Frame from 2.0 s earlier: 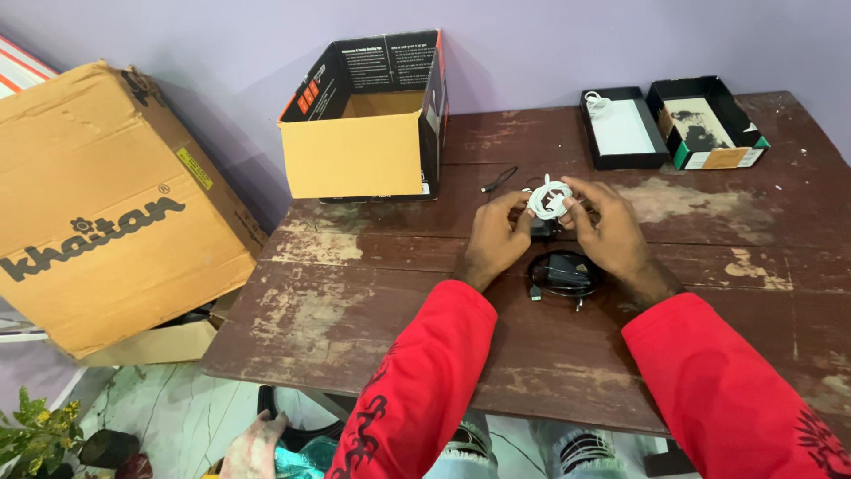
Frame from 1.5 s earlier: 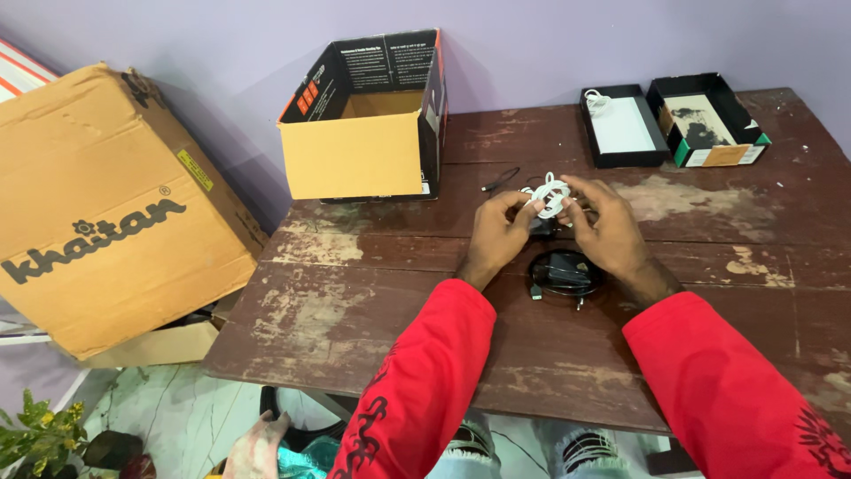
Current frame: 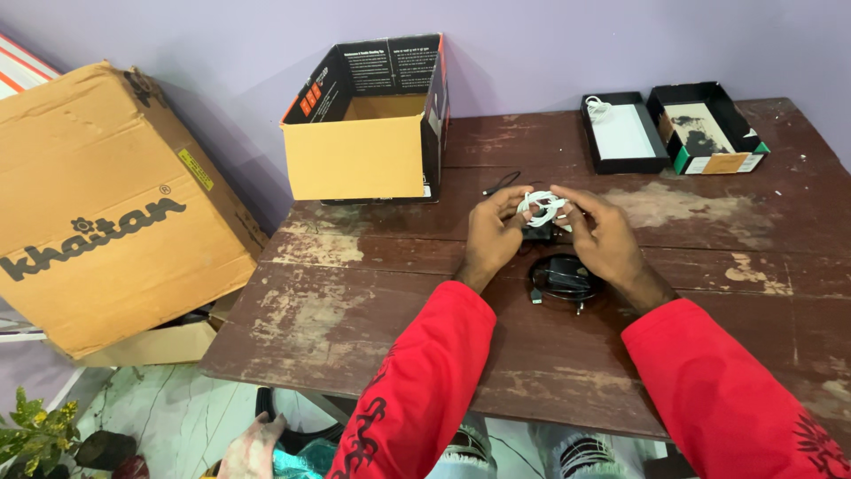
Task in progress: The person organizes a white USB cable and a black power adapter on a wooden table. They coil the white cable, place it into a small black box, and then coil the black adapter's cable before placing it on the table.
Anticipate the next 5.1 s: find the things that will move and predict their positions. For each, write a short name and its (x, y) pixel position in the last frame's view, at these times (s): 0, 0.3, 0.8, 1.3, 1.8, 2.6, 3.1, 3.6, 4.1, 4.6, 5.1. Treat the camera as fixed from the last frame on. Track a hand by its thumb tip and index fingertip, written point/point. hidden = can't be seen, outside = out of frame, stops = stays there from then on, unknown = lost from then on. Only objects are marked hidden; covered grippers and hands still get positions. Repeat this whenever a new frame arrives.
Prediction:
left hand: (528, 212)/(530, 190) (536, 215)/(540, 197) (539, 212)/(538, 193) (533, 214)/(538, 187) (531, 211)/(539, 191) (532, 214)/(536, 191) (535, 214)/(534, 190) (534, 213)/(533, 193) (536, 214)/(533, 193) (542, 217)/(543, 199) (544, 225)/(544, 205)
right hand: (564, 210)/(551, 189) (570, 202)/(561, 186) (563, 204)/(558, 192) (546, 228)/(558, 205) (546, 227)/(547, 196) (550, 225)/(547, 189) (554, 219)/(548, 196) (563, 210)/(559, 191) (566, 201)/(559, 195) (577, 195)/(564, 199) (565, 204)/(564, 189)

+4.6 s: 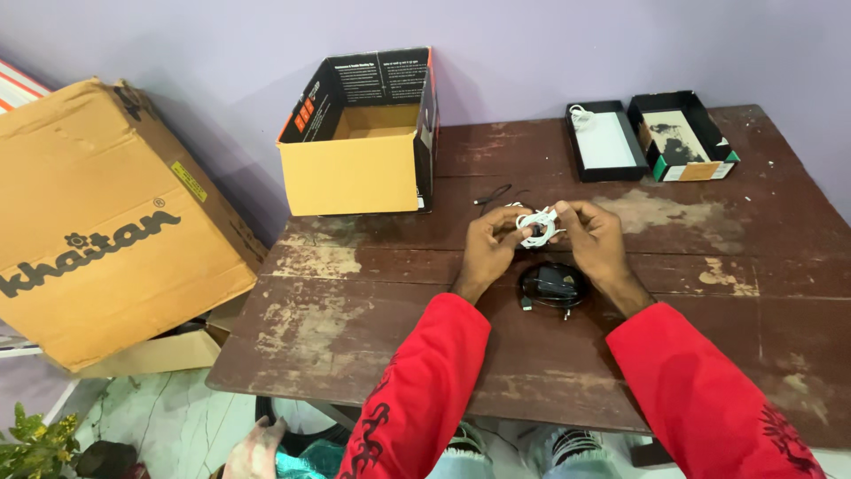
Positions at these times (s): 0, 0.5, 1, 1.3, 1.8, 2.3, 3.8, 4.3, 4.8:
coiled white USB cable: (537, 228) (537, 231) (540, 221) (538, 222) (535, 222) (566, 188) (572, 139) stops
black adapter with triangle logo and coiled cable: (553, 283) (553, 283) (553, 283) (553, 283) (553, 283) (553, 283) (531, 271) (524, 279) (547, 250)
left hand: (530, 228)/(531, 211) (532, 235)/(532, 216) (533, 231)/(530, 211) (532, 226)/(530, 206) (527, 224)/(522, 202) (515, 223)/(514, 206) (488, 203)/(487, 194) (505, 222)/(509, 220) (492, 220)/(498, 206)
right hand: (563, 207)/(550, 211) (551, 216)/(551, 201) (548, 220)/(561, 196) (547, 218)/(556, 207) (548, 219)/(555, 200) (583, 186)/(592, 172) (529, 269)/(525, 246) (541, 264)/(529, 242) (568, 220)/(564, 206)

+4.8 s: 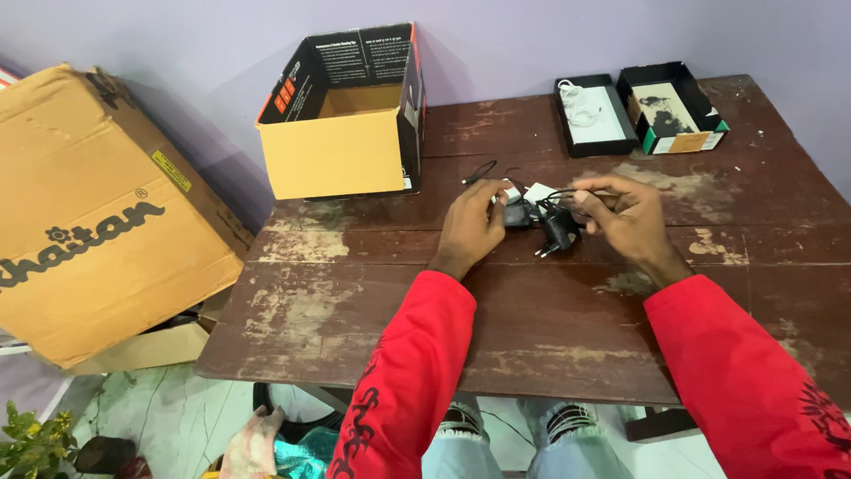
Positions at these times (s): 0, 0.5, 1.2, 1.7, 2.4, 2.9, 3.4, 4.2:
black two-pin adapter with thin cord: (516, 214) (511, 206) (542, 230) (492, 172) (542, 212) (435, 150) (497, 163) (434, 150)
black adapter with triangle logo and coiled cable: (558, 230) (560, 260) stops
left hand: (501, 201)/(507, 186) (515, 221)/(512, 189) (526, 235)/(544, 213) (504, 188)/(484, 152) (532, 228)/(550, 195) (454, 158)/(427, 138) (505, 180)/(493, 150) (444, 158)/(427, 142)
right hand: (580, 199)/(575, 185) (565, 231)/(557, 219) (554, 254)/(547, 213) (596, 191)/(595, 184) (584, 220)/(592, 155) (620, 171)/(631, 152) (572, 205)/(570, 176) (625, 166)/(639, 131)

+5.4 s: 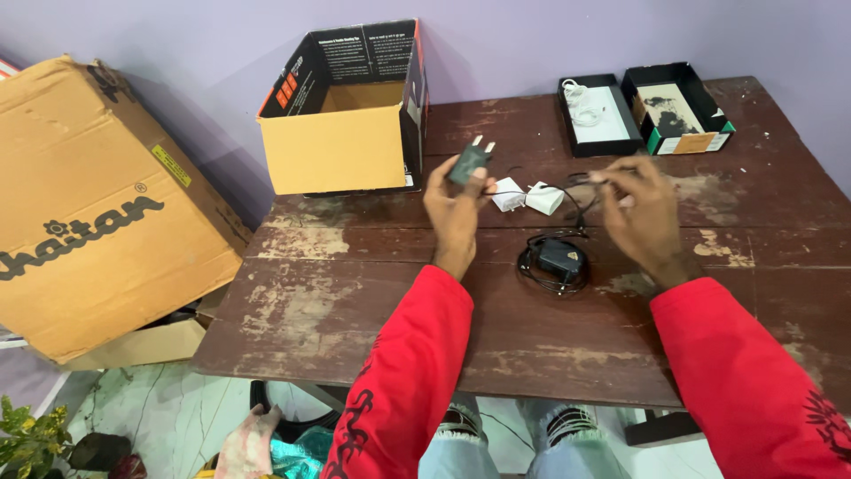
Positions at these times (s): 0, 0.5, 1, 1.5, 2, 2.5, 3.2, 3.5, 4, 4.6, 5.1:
black two-pin adapter with thin cord: (468, 164) (458, 161) (468, 168) (433, 165) (423, 160) (458, 167) (471, 163) (479, 165) (467, 161) (469, 157) (536, 181)
left hand: (481, 171)/(463, 157) (472, 166)/(453, 154) (482, 177)/(461, 162) (446, 169)/(424, 157) (432, 162)/(415, 158) (456, 165)/(454, 157) (472, 165)/(469, 152) (482, 169)/(475, 156) (470, 164)/(460, 153) (475, 164)/(464, 151) (531, 191)/(524, 164)
right hand: (602, 184)/(596, 175) (669, 151)/(645, 150) (582, 199)/(583, 181) (626, 165)/(611, 160) (768, 148)/(749, 134) (593, 187)/(590, 182) (678, 140)/(666, 132) (606, 190)/(595, 171) (655, 150)/(646, 150) (637, 193)/(608, 169) (548, 228)/(542, 210)

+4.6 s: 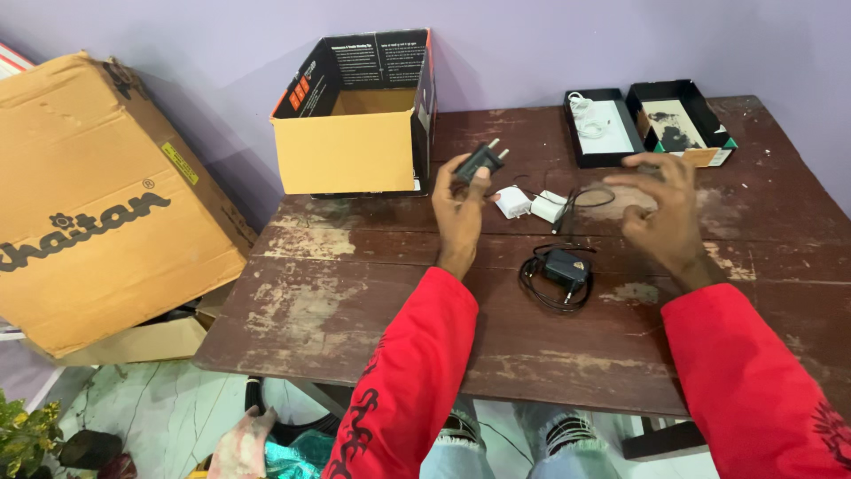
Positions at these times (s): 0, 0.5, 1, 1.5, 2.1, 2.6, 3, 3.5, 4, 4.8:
black two-pin adapter with thin cord: (479, 164) (544, 190) (560, 216) (568, 231) (545, 199) (538, 187) (523, 177) (534, 179) (530, 178) (558, 225)
left hand: (484, 171)/(473, 157) (539, 199)/(533, 173) (548, 208)/(559, 197) (558, 236)/(568, 209) (537, 208)/(535, 184) (531, 196)/(523, 179) (512, 183)/(511, 176) (525, 188)/(522, 167) (519, 185)/(519, 172) (557, 229)/(560, 208)
right hand: (643, 205)/(615, 181) (554, 236)/(548, 219) (577, 235)/(572, 221) (589, 217)/(584, 205) (573, 222)/(567, 223) (555, 226)/(550, 228) (551, 223)/(545, 217) (554, 224)/(548, 215) (557, 218)/(547, 210) (583, 216)/(590, 202)

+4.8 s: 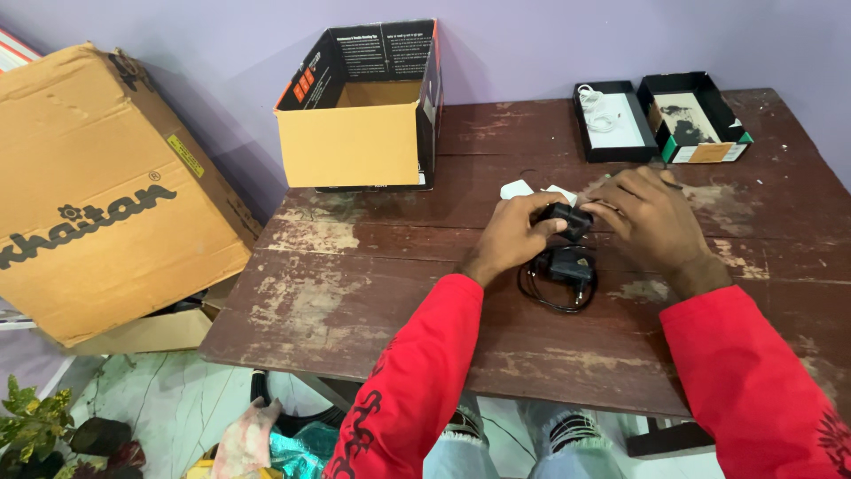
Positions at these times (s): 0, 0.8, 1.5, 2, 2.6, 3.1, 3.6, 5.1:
black two-pin adapter with thin cord: (565, 221) (523, 173) (571, 227) (544, 181) (536, 185) (556, 213) (559, 212) (564, 216)
left hand: (564, 225)/(567, 203) (520, 183)/(513, 159) (564, 233)/(572, 207) (532, 186)/(539, 163) (533, 186)/(534, 165) (555, 215)/(558, 192) (556, 214)/(561, 192) (558, 223)/(565, 193)
right hand: (591, 212)/(598, 197) (640, 186)/(648, 154) (594, 213)/(577, 200) (642, 178)/(649, 172) (623, 186)/(620, 170) (592, 210)/(573, 187) (653, 173)/(643, 155) (596, 201)/(580, 175)

